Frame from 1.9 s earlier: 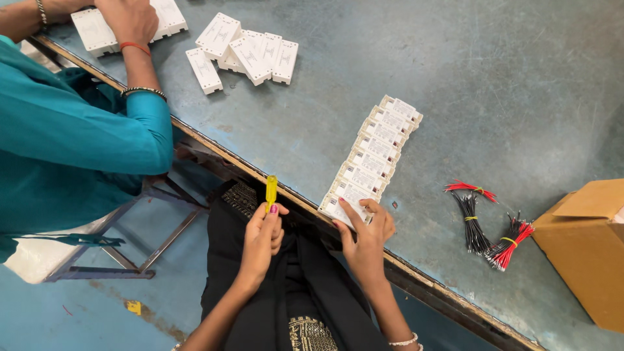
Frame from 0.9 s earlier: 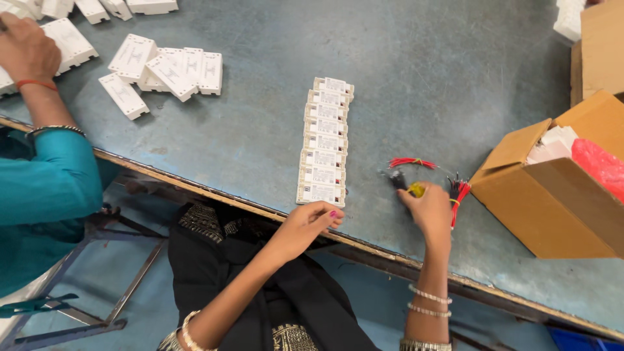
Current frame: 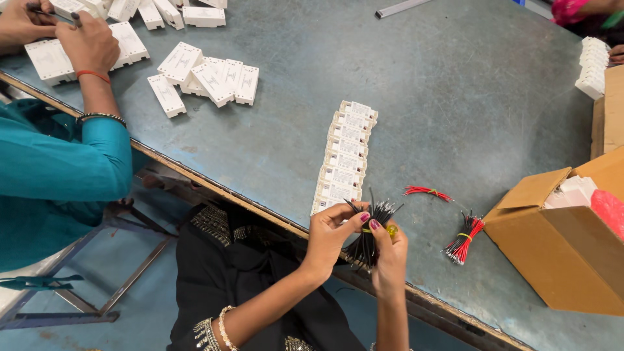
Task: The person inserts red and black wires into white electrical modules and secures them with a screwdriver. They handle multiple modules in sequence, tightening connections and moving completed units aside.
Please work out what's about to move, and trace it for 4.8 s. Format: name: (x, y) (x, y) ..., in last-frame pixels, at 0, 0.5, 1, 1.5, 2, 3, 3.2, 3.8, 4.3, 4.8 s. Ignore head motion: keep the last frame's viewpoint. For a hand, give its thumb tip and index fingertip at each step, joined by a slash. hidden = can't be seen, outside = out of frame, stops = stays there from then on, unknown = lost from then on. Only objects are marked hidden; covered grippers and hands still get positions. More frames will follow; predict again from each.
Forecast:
yellow-handled screwdriver: (391, 231) (392, 231) (455, 223) (427, 208) (371, 205) (348, 205) (350, 204) (358, 201) (361, 183) (352, 181)
banded bundle of black wires: (369, 234) (376, 226) (445, 225) (441, 223) stops
small bunch of loose black wires: (353, 207) (358, 204) (311, 127) (295, 176) (305, 186) (308, 194) (311, 196) (319, 195) (311, 166) (319, 170)
left hand: (363, 217)/(367, 208) (368, 209)/(376, 215) (301, 123)/(310, 117) (298, 176)/(304, 178) (312, 198)/(310, 197) (313, 208)/(309, 206) (315, 208)/(309, 206) (323, 203)/(319, 201) (313, 168)/(311, 166) (321, 184)/(317, 182)
right hand: (376, 224)/(372, 222) (377, 215)/(376, 221) (442, 213)/(451, 224) (457, 192)/(433, 200) (397, 191)/(392, 212) (364, 186)/(370, 210) (365, 185)/(370, 210) (376, 180)/(374, 203) (384, 156)/(379, 185) (367, 155)/(369, 180)

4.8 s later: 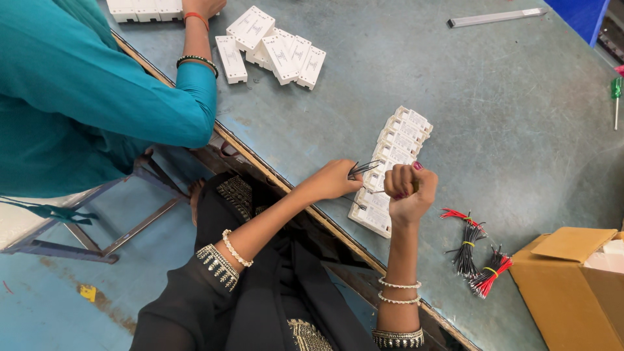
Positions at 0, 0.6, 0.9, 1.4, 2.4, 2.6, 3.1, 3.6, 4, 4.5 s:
yellow-handled screwdriver: (398, 188) (398, 188) (399, 187) (399, 188) (399, 186) (399, 187) (398, 187) (400, 188) (399, 188) (416, 179)
small bunch of loose black wires: (361, 170) (364, 174) (372, 174) (362, 176) (361, 177) (363, 175) (373, 177) (373, 177) (374, 176) (343, 131)
left hand: (360, 183)/(355, 181) (362, 185)/(357, 183) (368, 184)/(361, 182) (364, 186)/(356, 183) (364, 186)/(356, 183) (363, 186)/(358, 183) (364, 186)/(361, 179) (360, 187)/(360, 180) (366, 187)/(362, 179) (353, 143)/(344, 151)
right hand: (421, 166)/(415, 192) (420, 166)/(414, 190) (420, 166)/(413, 191) (420, 168)/(414, 192) (419, 167)/(415, 191) (419, 167)/(413, 191) (418, 167)/(414, 191) (420, 168)/(414, 193) (418, 169)/(413, 192) (445, 156)/(434, 182)

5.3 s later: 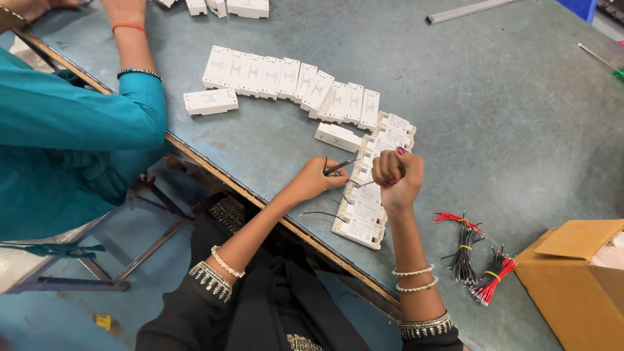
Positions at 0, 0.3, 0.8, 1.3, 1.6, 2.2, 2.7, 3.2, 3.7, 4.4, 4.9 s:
yellow-handled screwdriver: (384, 178) (384, 178) (383, 177) (390, 173) (394, 169) (389, 170) (388, 168) (386, 169) (386, 170) (375, 189) (278, 120)
small bunch of loose black wires: (335, 169) (335, 169) (340, 170) (335, 168) (330, 133) (346, 158) (351, 159) (353, 160) (354, 162) (346, 193) (273, 154)
left hand: (346, 180)/(342, 181) (345, 181)/(342, 180) (346, 186)/(344, 184) (346, 169)/(341, 176) (334, 137)/(331, 141) (352, 168)/(349, 166) (352, 168)/(347, 166) (356, 171)/(350, 169) (355, 169)/(350, 168) (352, 196)/(350, 208) (277, 142)/(284, 155)
right hand: (403, 151)/(401, 179) (401, 153)/(401, 179) (397, 151)/(398, 176) (414, 145)/(410, 171) (413, 143)/(409, 169) (399, 146)/(401, 171) (397, 145)/(400, 170) (396, 145)/(398, 170) (401, 144)/(401, 170) (413, 142)/(402, 173) (370, 168)/(374, 137)

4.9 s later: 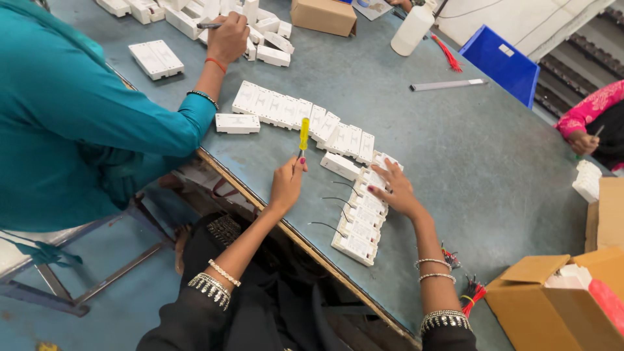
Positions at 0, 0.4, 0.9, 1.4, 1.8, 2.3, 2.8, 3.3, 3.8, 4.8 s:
yellow-handled screwdriver: (303, 140) (300, 139) (298, 140) (296, 139) (299, 140) (298, 140) (295, 138) (294, 150) (367, 256) hidden
small bunch of loose black wires: (295, 168) (291, 165) (290, 167) (289, 166) (291, 166) (290, 168) (288, 164) (278, 180) (337, 267) (321, 205)
single black wire: (326, 224) (326, 224) (326, 224) (330, 220) (337, 212) (337, 212) (337, 212) (338, 206) (351, 190) (351, 190)
single black wire: (338, 199) (338, 199) (338, 199) (342, 194) (349, 188) (349, 188) (349, 188) (350, 181) (363, 172) (363, 172)
single black wire: (346, 184) (346, 184) (346, 184) (350, 178) (356, 174) (356, 174) (356, 174) (363, 168) (366, 152) hidden
pair of white electrical modules: (387, 166) (391, 164) (411, 176) (352, 264) (359, 259) (359, 259) (359, 259) (364, 250) (375, 228) (375, 228)
pair of white electrical modules: (373, 183) (373, 183) (373, 183) (374, 176) (379, 175) (382, 174) (400, 195) (351, 289) (370, 263) (370, 263)
row of white electrical modules: (362, 224) (362, 224) (362, 224) (366, 217) (369, 213) (369, 213) (369, 213) (373, 206) (381, 186) (381, 186)
left hand: (301, 158)/(304, 170) (299, 157)/(302, 170) (297, 158)/(301, 172) (296, 157)/(301, 172) (299, 158)/(302, 173) (298, 158)/(303, 173) (296, 156)/(301, 171) (292, 174)/(296, 190) (345, 268)/(337, 281) (322, 215)/(325, 229)
right hand: (371, 192)/(375, 167) (383, 175)/(392, 151) (401, 190)/(411, 164) (341, 285)/(346, 248) (382, 191)/(387, 168) (383, 182)/(382, 159) (392, 212)/(403, 184) (349, 311)/(353, 276) (400, 267)/(403, 235) (293, 302)/(290, 299)

